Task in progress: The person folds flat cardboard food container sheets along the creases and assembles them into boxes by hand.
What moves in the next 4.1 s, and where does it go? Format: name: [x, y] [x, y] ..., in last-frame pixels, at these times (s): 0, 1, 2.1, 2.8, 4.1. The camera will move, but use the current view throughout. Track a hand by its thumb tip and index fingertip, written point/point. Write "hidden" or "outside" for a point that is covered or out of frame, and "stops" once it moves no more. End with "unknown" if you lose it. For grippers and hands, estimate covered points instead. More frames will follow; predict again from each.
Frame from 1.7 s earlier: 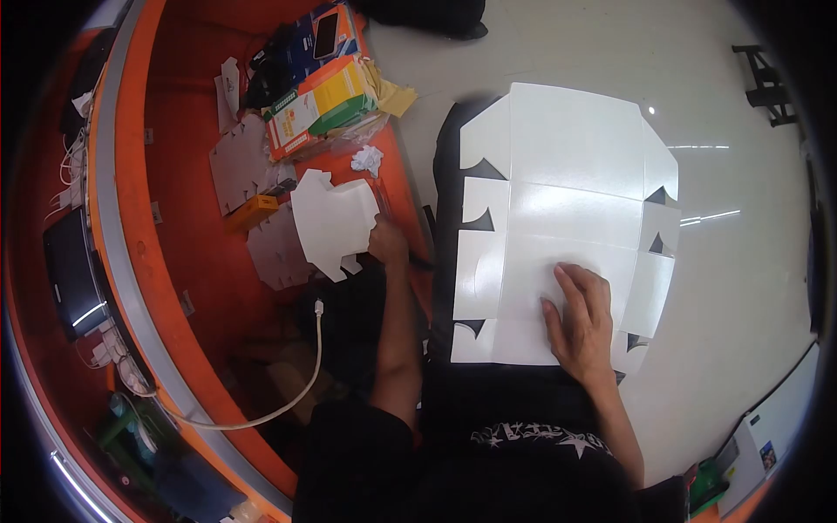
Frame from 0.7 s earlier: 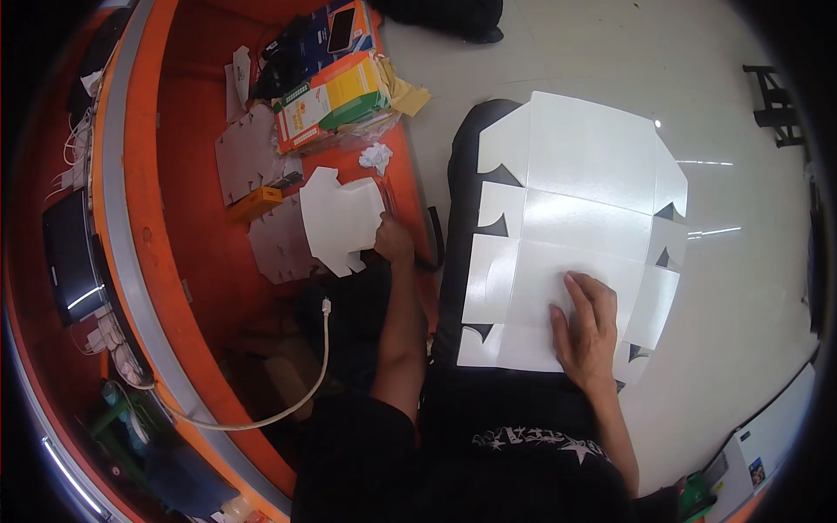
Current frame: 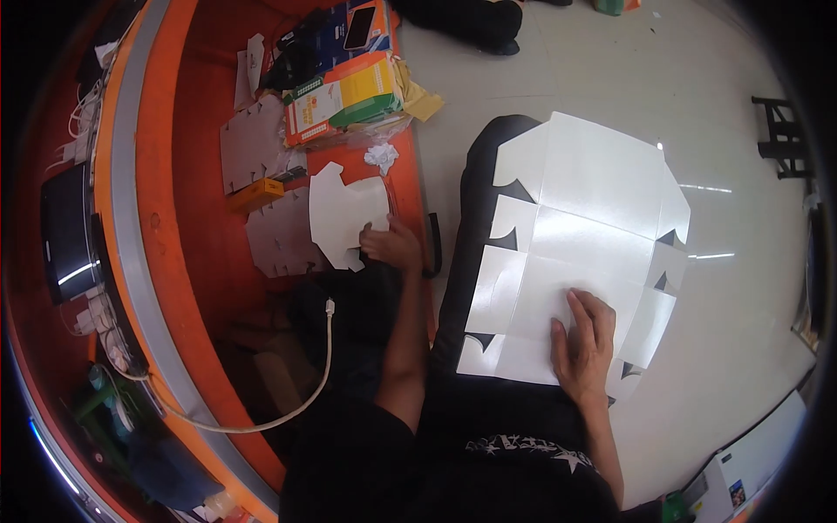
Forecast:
folded cardboard food box, white inside with red and green print: [347, 214] [343, 208] [667, 299] [672, 295] [648, 321]
left hand: [390, 212]/[371, 217] [373, 232]/[366, 230] [612, 317]/[583, 220] [608, 311]/[584, 233] [609, 334]/[598, 265]
right hand: [559, 320]/[570, 290] [561, 326]/[573, 295] [715, 286]/[715, 267] [725, 288]/[739, 263] [624, 304]/[641, 314]

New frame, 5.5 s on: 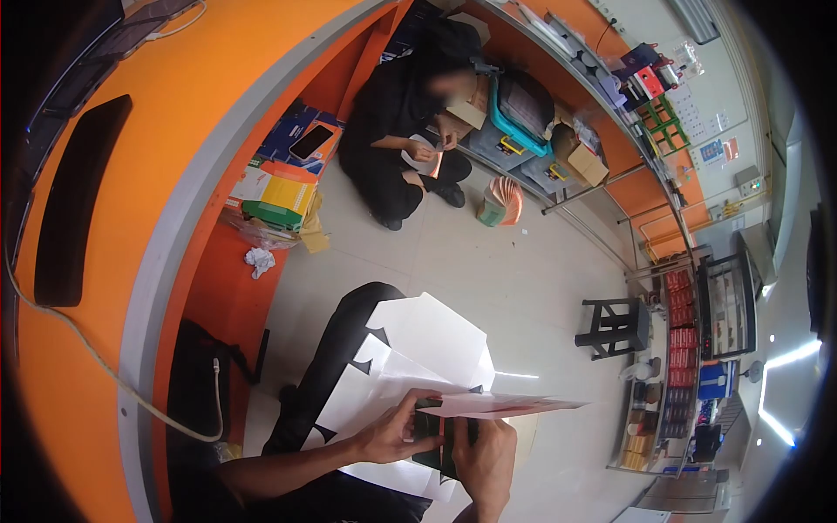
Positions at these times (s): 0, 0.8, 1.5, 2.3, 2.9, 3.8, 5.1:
folded cardboard food box, white inside with red and green print: [476, 418] [494, 416] [487, 417] [469, 421] [464, 419] [475, 421] [491, 414]
left hand: [438, 439]/[440, 397] [433, 416]/[435, 382] [431, 417]/[444, 386] [432, 417]/[439, 383] [437, 418]/[442, 392] [439, 425]/[448, 393] [433, 405]/[435, 389]
right hand: [461, 414]/[464, 410] [462, 423]/[471, 414] [462, 414]/[462, 412] [462, 410]/[466, 413] [460, 410]/[466, 412] [456, 408]/[464, 413] [458, 451]/[464, 454]

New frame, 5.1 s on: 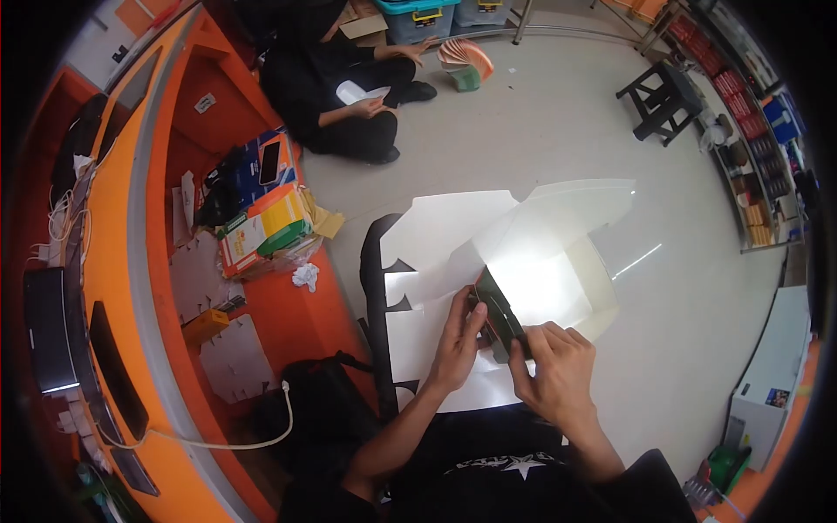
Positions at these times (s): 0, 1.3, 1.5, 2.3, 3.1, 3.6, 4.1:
folded cardboard food box, white inside with red and green print: [543, 277] [542, 271] [543, 266] [531, 281] [511, 296] [528, 309] [516, 308]
left hand: [478, 303]/[479, 282] [499, 340]/[465, 278] [502, 342]/[465, 278] [485, 329]/[461, 283] [457, 288]/[459, 271] [443, 285]/[454, 257] [436, 284]/[443, 255]
right hand: [519, 342]/[526, 343] [524, 349]/[528, 337] [520, 348]/[526, 336] [506, 359]/[504, 335] [591, 270]/[568, 262] [594, 291]/[591, 264] [586, 286]/[580, 263]

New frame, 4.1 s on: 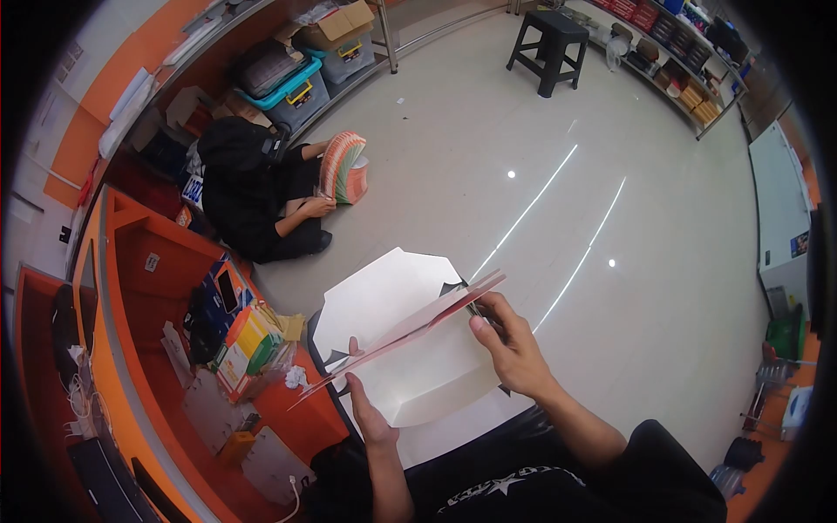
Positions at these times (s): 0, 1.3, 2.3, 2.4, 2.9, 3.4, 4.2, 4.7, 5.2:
folded cardboard food box, white inside with red and green print: [421, 362] [378, 377] [259, 393] [256, 399] [303, 415] [300, 428] [288, 432] stops
stack of flat white die-cut cardboard sheets: [392, 301] [392, 301] [392, 301] [392, 301] [392, 301] [392, 301] [427, 346] [405, 328] [429, 291]
left hand: [346, 370]/[354, 337] [323, 383]/[325, 351] [268, 434]/[270, 416] [270, 436]/[275, 419] [298, 443]/[302, 427] [318, 438]/[326, 440] [371, 382]/[350, 376] [357, 383]/[345, 380] [312, 415]/[326, 377]
right hand: [473, 318]/[465, 294] [443, 305]/[436, 289] [382, 403]/[370, 371] [395, 406]/[384, 378] [398, 403]/[387, 375] [396, 401]/[387, 374] [471, 333]/[490, 298] [458, 330]/[472, 301] [495, 313]/[489, 287]

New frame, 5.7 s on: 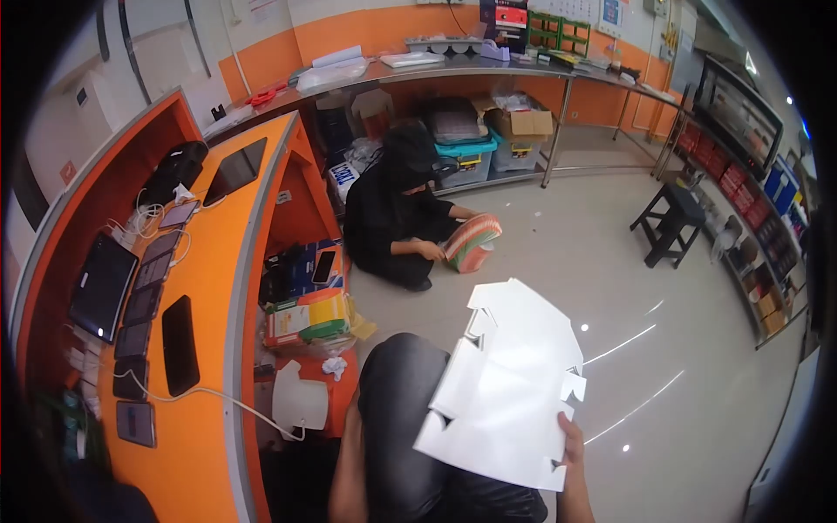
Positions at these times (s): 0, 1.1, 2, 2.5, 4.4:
stack of flat white die-cut cardboard sheets: [507, 386] [501, 382] [448, 371] [473, 367] hidden
white cardboard box sheet with green flaps: hidden hidden [448, 370] [473, 367] [486, 325]
left hand: [386, 351]/[406, 346] [423, 433]/[419, 419] [412, 438]/[379, 405] [422, 427]/[397, 401] [435, 400]/[451, 391]
right hand: [560, 411]/[545, 401] [560, 409]/[564, 397] [517, 419]/[531, 398] [542, 413]/[560, 376] [579, 392]/[612, 351]

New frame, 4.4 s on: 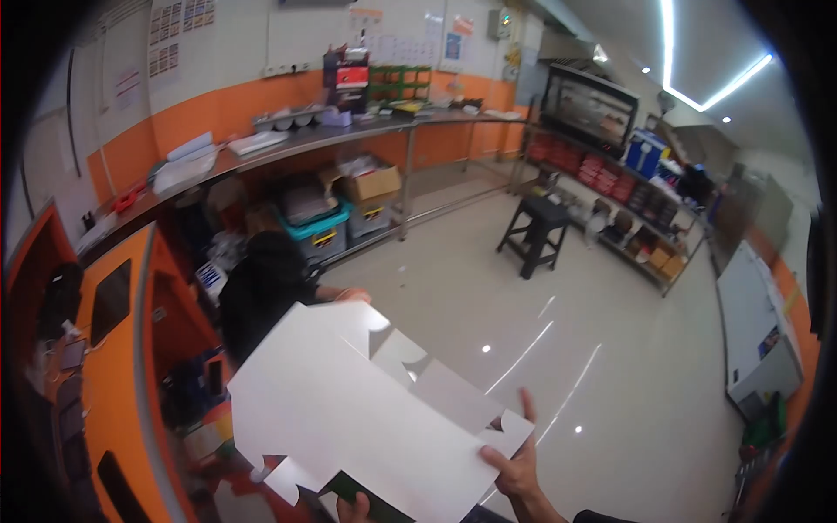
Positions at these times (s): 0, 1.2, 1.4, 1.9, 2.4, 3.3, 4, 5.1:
white cardboard box sheet with green flaps: [373, 418] [393, 400] [391, 401] [374, 396] [378, 388] [370, 387] [408, 380] [358, 370]
left hand: [358, 493]/[368, 480] [444, 415]/[454, 402] [444, 414]/[454, 402] [444, 422]/[451, 420] [442, 425]/[453, 421] [433, 426]/[449, 415] [463, 437]/[478, 418] [380, 409]/[383, 385]
right hand: [482, 448]/[501, 399] [482, 444]/[488, 433] [471, 461]/[458, 433] [493, 448]/[494, 429] [479, 447]/[470, 433] [459, 447]/[452, 432] [498, 430]/[503, 396] [403, 482]/[396, 450]

